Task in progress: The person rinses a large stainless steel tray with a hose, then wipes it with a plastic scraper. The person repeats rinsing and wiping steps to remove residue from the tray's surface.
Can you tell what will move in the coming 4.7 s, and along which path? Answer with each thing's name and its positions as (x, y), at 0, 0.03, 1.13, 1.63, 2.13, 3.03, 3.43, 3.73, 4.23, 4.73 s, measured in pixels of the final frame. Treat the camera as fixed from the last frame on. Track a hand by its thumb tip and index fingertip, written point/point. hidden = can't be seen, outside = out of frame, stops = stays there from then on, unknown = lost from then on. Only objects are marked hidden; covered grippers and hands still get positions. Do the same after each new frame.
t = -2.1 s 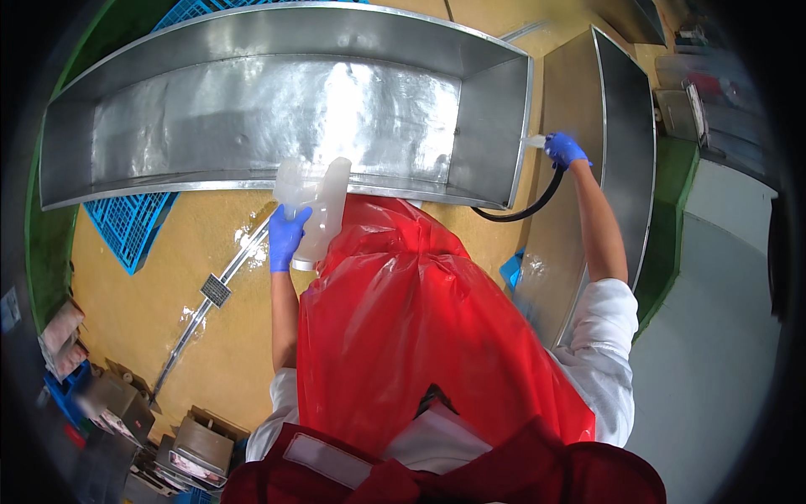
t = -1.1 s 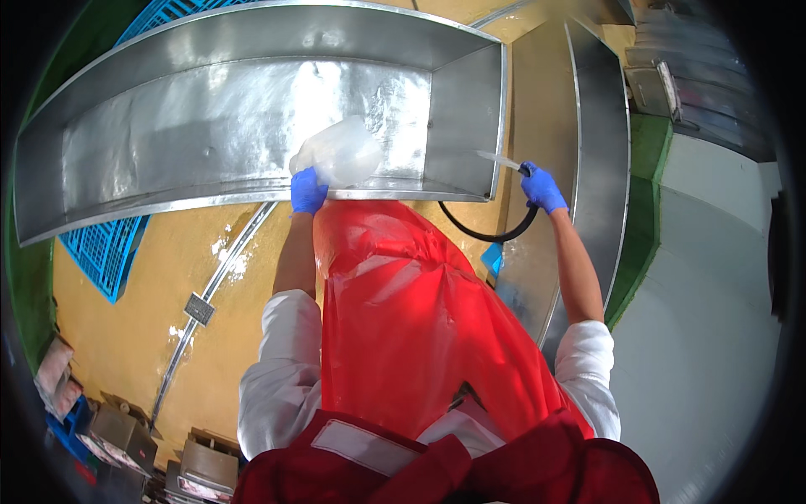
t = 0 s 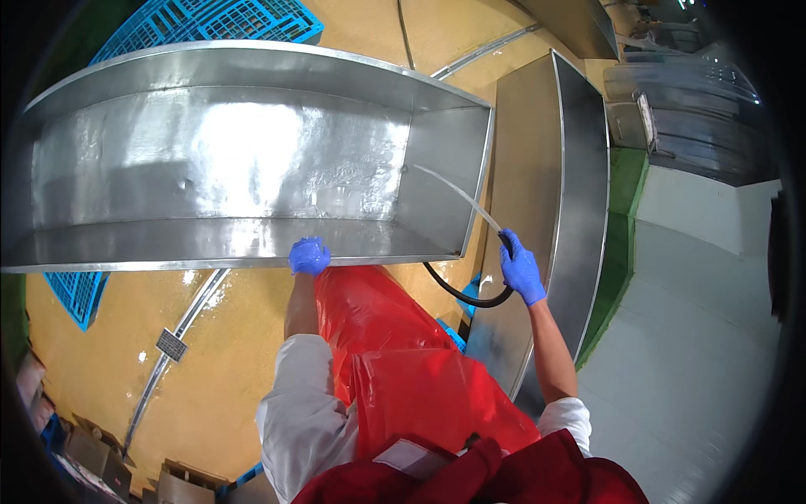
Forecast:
black rubber hose: (479, 302) (479, 301) (447, 307) (453, 243) (437, 279) (477, 294) (438, 316) (451, 314) (451, 323) (390, 358)
left hand: (326, 248)/(317, 245) (325, 247)/(317, 244) (430, 206)/(435, 210) (465, 229)/(463, 237) (397, 208)/(409, 225) (397, 227)/(412, 254) (319, 248)/(319, 238) (366, 243)/(364, 237) (390, 229)/(384, 223) (206, 355)/(199, 342)
right hand: (506, 248)/(506, 233) (508, 245)/(509, 230) (456, 265)/(484, 246) (443, 245)/(472, 219) (485, 284)/(483, 282) (535, 256)/(536, 253) (502, 262)/(505, 260) (503, 271)/(503, 269) (504, 271)/(504, 269) (468, 294)/(479, 285)

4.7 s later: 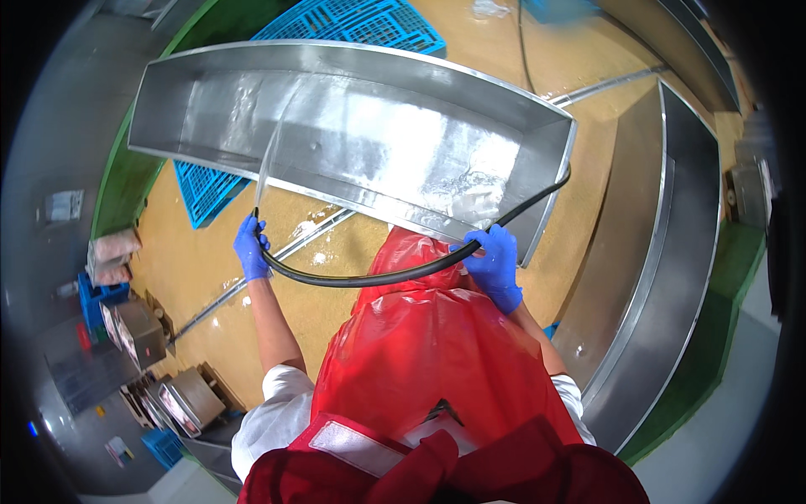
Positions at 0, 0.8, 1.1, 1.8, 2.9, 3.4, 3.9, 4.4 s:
black rubber hose: (371, 281) (362, 305) (365, 308) (354, 276) (326, 312) (322, 308) (319, 305) (316, 298)
left hand: (254, 219)/(256, 214) (277, 219)/(280, 212) (303, 205)/(306, 198) (243, 219)/(241, 213) (204, 256)/(202, 251) (211, 258)/(210, 255) (217, 260)/(216, 256) (221, 252)/(220, 249)
right hand: (459, 248)/(474, 244) (434, 249)/(456, 249) (434, 252)/(459, 253) (436, 244)/(459, 248) (358, 269)/(382, 259) (356, 267)/(378, 258) (355, 265)/(378, 255) (352, 261)/(374, 253)

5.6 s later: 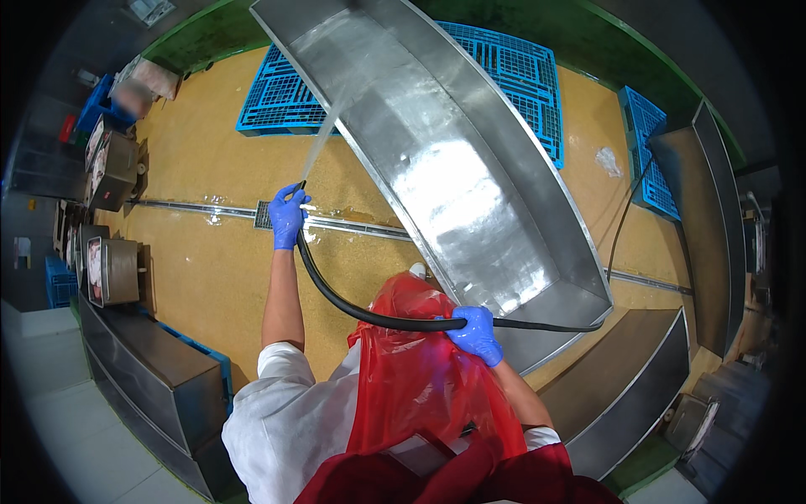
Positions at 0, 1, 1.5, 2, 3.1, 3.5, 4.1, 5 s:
black rubber hose: (374, 319) (375, 318) (373, 309) (368, 317) (399, 318) (415, 336) (406, 360) (412, 331)
left hand: (302, 191)/(300, 187) (302, 188)/(300, 183) (274, 177)/(270, 171) (281, 186)/(278, 180) (268, 216)/(260, 210) (299, 230)/(292, 222) (325, 246)/(322, 240) (305, 207)/(299, 206)
right hand: (440, 321)/(460, 328) (439, 319)/(460, 327) (440, 317)/(461, 325) (437, 321)/(458, 327) (479, 327)/(491, 329) (495, 337)/(502, 338) (491, 350)/(499, 352) (491, 344)/(502, 350)

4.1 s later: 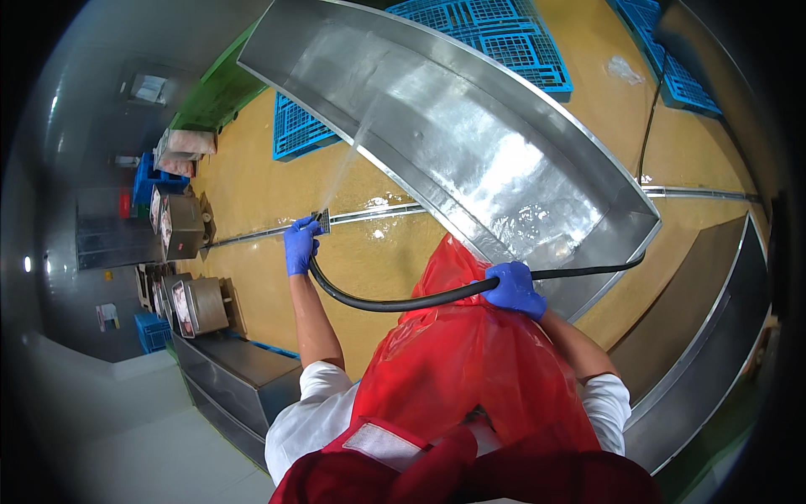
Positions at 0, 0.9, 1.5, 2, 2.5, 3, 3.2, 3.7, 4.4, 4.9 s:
black rubber hose: (393, 306) (390, 276) (331, 143) (335, 126) (328, 144) (335, 144) (325, 157) (332, 178) (402, 227) (438, 333)
left hand: (313, 222)/(313, 219) (287, 197)/(286, 198) (215, 41)/(213, 41) (237, 14)/(235, 14) (249, 30)/(243, 34) (251, 23)/(248, 25) (244, 35)/(241, 37) (294, 54)/(289, 59) (394, 119)/(391, 121) (516, 211)/(515, 212)
right hand: (482, 286)/(494, 288) (477, 279)/(494, 284) (394, 173)/(409, 184) (393, 152)/(409, 169) (397, 164)/(412, 180) (404, 173)/(419, 185) (404, 175)/(417, 191) (414, 191)/(422, 201) (483, 263)/(500, 271) (497, 360)/(517, 371)

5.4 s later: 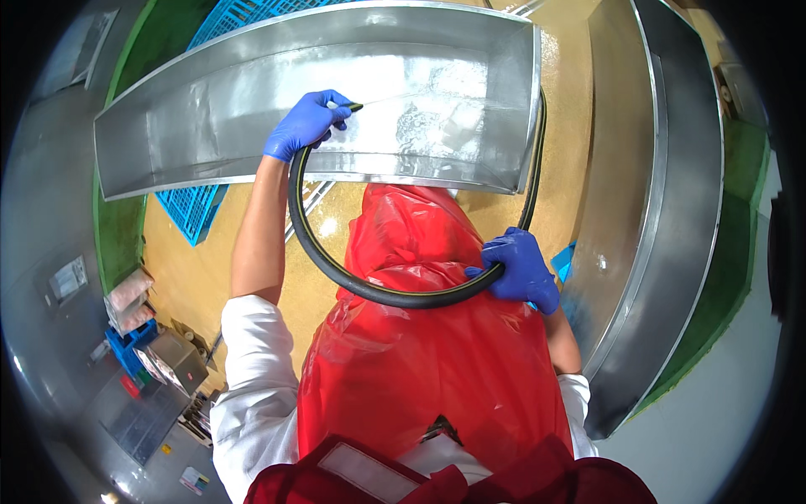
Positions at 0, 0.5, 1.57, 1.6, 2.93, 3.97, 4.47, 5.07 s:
translucent plastic jug scoop: (461, 126) (461, 126) (461, 126) (461, 126) (461, 126) (461, 126) (443, 124) (390, 127)
black rubber hose: (397, 299) (374, 277) (271, 247) (282, 240) outside outside stops
left hand: (347, 113)/(348, 113) (295, 160)/(294, 162) (206, 158)/(208, 159) (220, 147)/(222, 147) (405, 165)/(400, 171) (426, 136)/(418, 140) (440, 126)/(446, 121) (376, 142)/(376, 140)
right hand: (473, 275)/(499, 270) (464, 268)/(490, 267) (349, 215)/(362, 210) (363, 215)/(377, 209) unknown

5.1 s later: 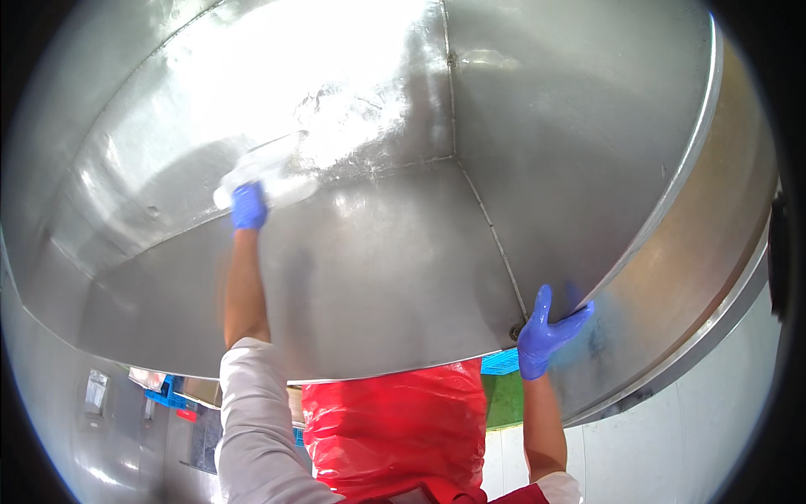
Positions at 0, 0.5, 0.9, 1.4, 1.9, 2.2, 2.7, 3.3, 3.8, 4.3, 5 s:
translucent plastic jug scoop: (268, 176) (439, 168) (555, 411) (577, 475) (242, 223) (331, 161) (460, 197) (598, 452) (433, 413) (266, 192) (510, 282)
left hand: (265, 194)/(264, 187) (398, 176)/(406, 170) (450, 372)/(467, 352) (545, 448)/(554, 423) (229, 246)/(223, 234) (322, 174)/(323, 172) (404, 201)/(414, 190) (557, 398)/(574, 386) (371, 363)/(372, 342) (277, 200)/(277, 200) (429, 266)/(441, 242)
right hand: (547, 287)/(574, 288) (536, 295)/(574, 282) (611, 299)/(599, 270) (617, 259)/(598, 251) (606, 242)/(589, 227) (619, 266)/(616, 246) (602, 242)/(582, 239) (617, 235)/(596, 226) (617, 243)/(600, 238) (631, 270)/(635, 245) (609, 247)/(589, 246)

